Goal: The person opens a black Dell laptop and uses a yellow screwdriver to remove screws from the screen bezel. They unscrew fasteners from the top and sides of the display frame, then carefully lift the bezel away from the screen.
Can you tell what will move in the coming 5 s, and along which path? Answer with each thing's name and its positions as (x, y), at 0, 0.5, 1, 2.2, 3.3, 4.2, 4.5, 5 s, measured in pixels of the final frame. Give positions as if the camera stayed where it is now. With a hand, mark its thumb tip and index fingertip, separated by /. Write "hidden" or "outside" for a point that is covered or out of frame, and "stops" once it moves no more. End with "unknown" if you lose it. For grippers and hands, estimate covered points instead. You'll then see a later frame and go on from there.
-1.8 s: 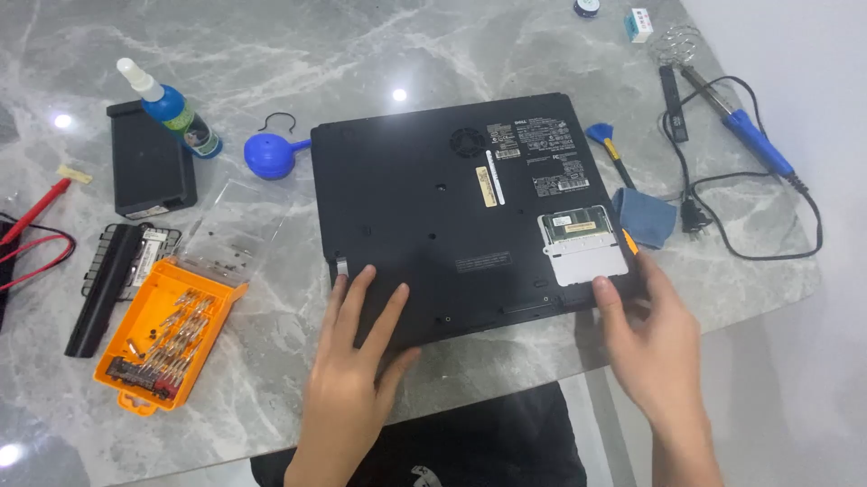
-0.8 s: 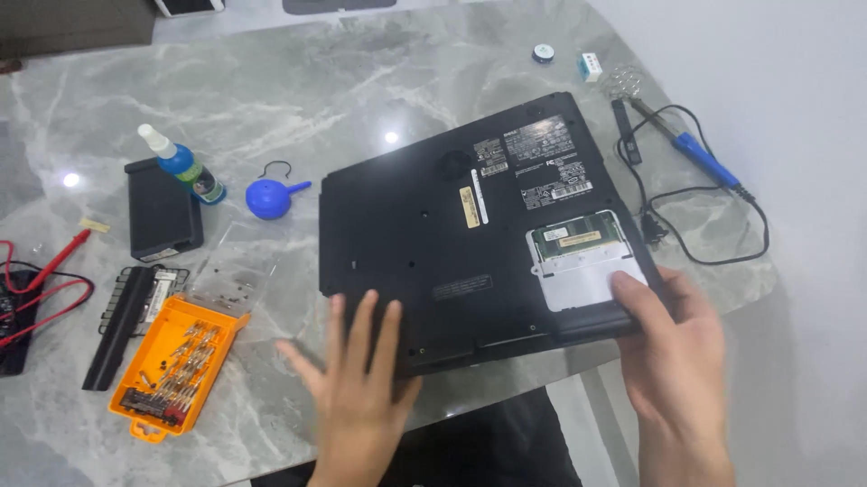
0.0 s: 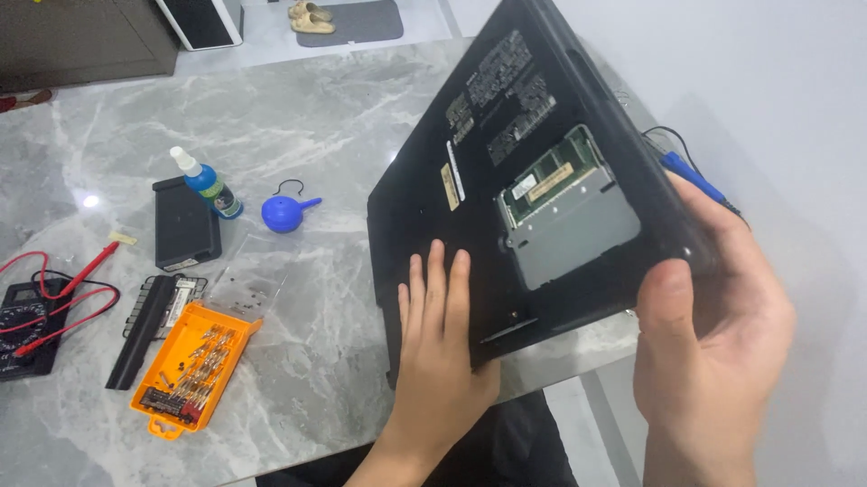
black Dell laptop: (515, 203) (521, 204) (439, 214) (401, 267) (431, 283) (423, 268) (393, 272) (384, 264)
left hand: (479, 350)/(463, 257) (481, 335)/(442, 261) (491, 346)/(460, 303) (474, 359)/(416, 333) (485, 345)/(472, 329) (431, 390)/(445, 363) (281, 366)/(266, 349) (300, 360)/(279, 341)
right hand: (664, 257)/(667, 179) (586, 291)/(572, 279) (532, 327)/(525, 313) (550, 317)/(546, 320) (572, 287)/(569, 290) (556, 270)/(557, 270) (504, 250)/(504, 254) (233, 302)/(239, 305)

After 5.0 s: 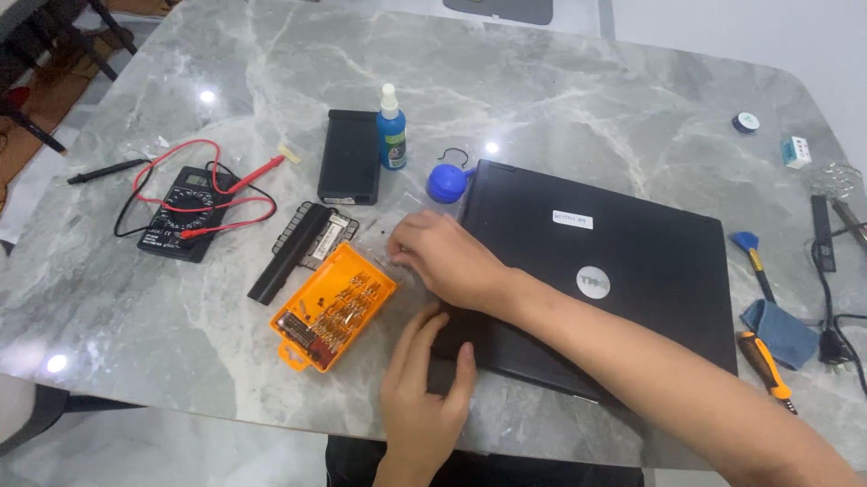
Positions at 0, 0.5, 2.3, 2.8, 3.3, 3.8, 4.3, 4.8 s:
black Dell laptop: (592, 281) (594, 289) (622, 220) (614, 188) (618, 201) (624, 203) (647, 204) (648, 214)
left hand: (463, 346)/(447, 317) (466, 349)/(440, 305) (490, 365)/(469, 322) (483, 349)/(477, 317) (469, 351)/(469, 316) (485, 352)/(472, 311) (486, 340)/(475, 317) (477, 361)/(471, 335)
right hand: (395, 256)/(398, 260) (557, 410)/(557, 325) (789, 23)/(782, 29) unknown

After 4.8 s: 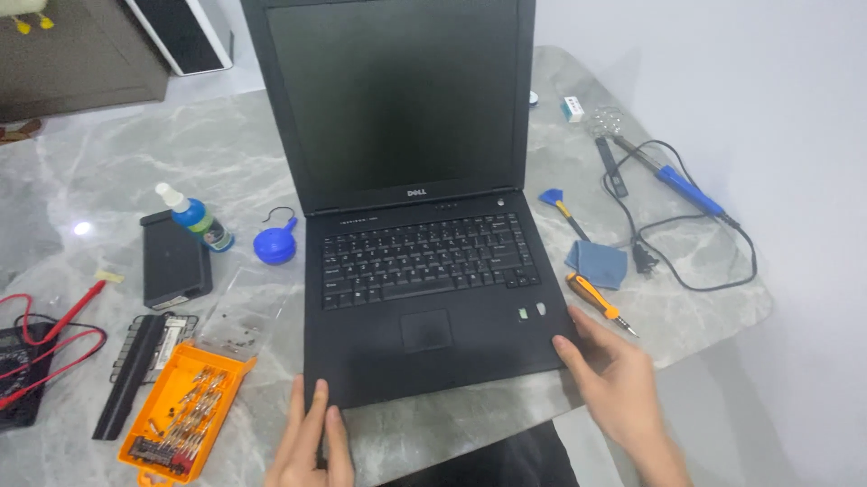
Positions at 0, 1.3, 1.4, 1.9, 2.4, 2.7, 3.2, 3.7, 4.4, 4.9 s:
yellow and black screwdriver: (599, 302) (610, 289) (618, 288) (646, 272) (487, 258) (450, 276) (322, 237) (330, 242) (302, 253) (302, 251)
left hand: (329, 408)/(321, 385) (313, 328)/(301, 303) (314, 282)/(299, 260) (313, 235)/(300, 216) (311, 239)/(301, 219) (309, 238)/(305, 224) (293, 250)/(296, 230) (297, 245)/(302, 227) stops
right hand: (560, 341)/(569, 313) (614, 292)/(613, 263) (623, 290)/(624, 256) (652, 275)/(674, 237) (496, 261)/(506, 226) (455, 279)/(465, 249) (328, 247)/(320, 223) (334, 252)/(328, 229) (301, 278)/(297, 259) (298, 266)/(307, 245)

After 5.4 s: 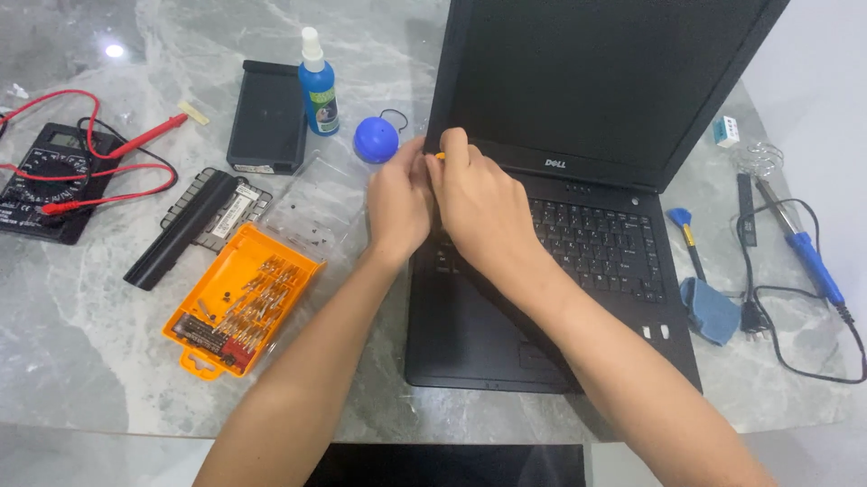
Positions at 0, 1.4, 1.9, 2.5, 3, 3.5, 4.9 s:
right hand: (426, 164)/(444, 154) (430, 146)/(457, 142) (423, 168)/(445, 147) (439, 170)/(443, 154) (436, 167)/(444, 155) (439, 174)/(439, 162) (445, 156)/(450, 149)

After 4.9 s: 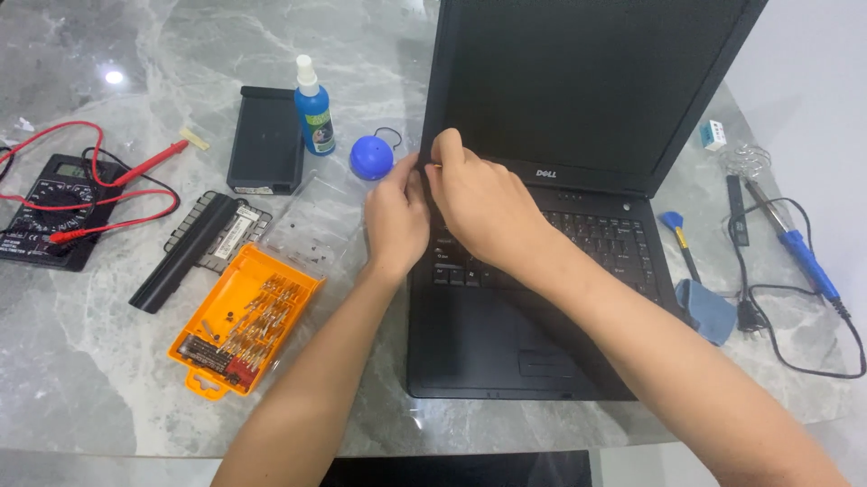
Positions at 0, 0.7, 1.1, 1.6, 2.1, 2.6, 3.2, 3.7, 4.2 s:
yellow and black screwdriver: (438, 166) (443, 172) (433, 179) (436, 180) (435, 190) (433, 184) (436, 179) (451, 187) (429, 192)
right hand: (437, 171)/(442, 165) (445, 183)/(443, 163) (439, 195)/(438, 176) (438, 203)/(442, 177) (431, 198)/(436, 181) (431, 195)/(434, 177) (429, 191)/(437, 172) (453, 200)/(451, 178) (432, 196)/(432, 179)

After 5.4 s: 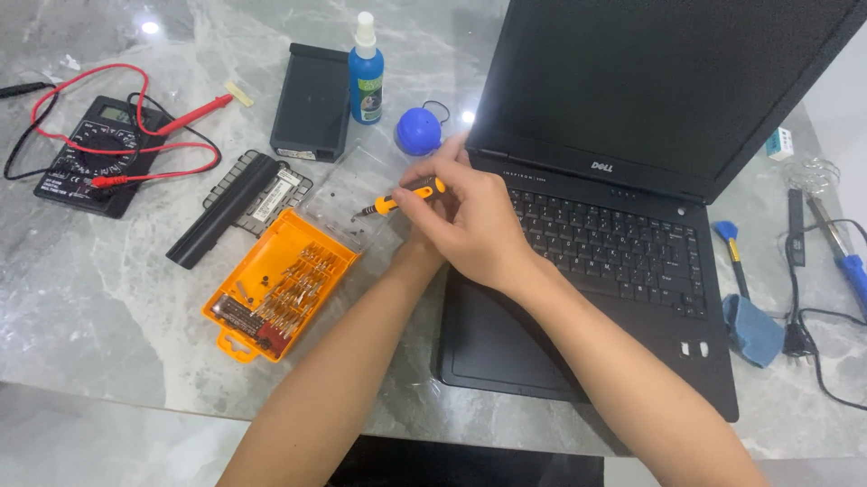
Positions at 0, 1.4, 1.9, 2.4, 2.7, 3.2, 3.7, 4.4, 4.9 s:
yellow and black screwdriver: (404, 198) (763, 228) (766, 232) (756, 230) (745, 219) (746, 220) (746, 222) stops
left hand: (427, 198)/(423, 182) (477, 153)/(476, 129) stops
right hand: (400, 197)/(400, 184) (774, 223)/(771, 218) (780, 225)/(773, 220) (768, 223)/(758, 218) (774, 224)/(757, 225) (768, 226)/(777, 208) (755, 227)/(773, 212) (771, 227)/(765, 223) (773, 222)/(766, 225)

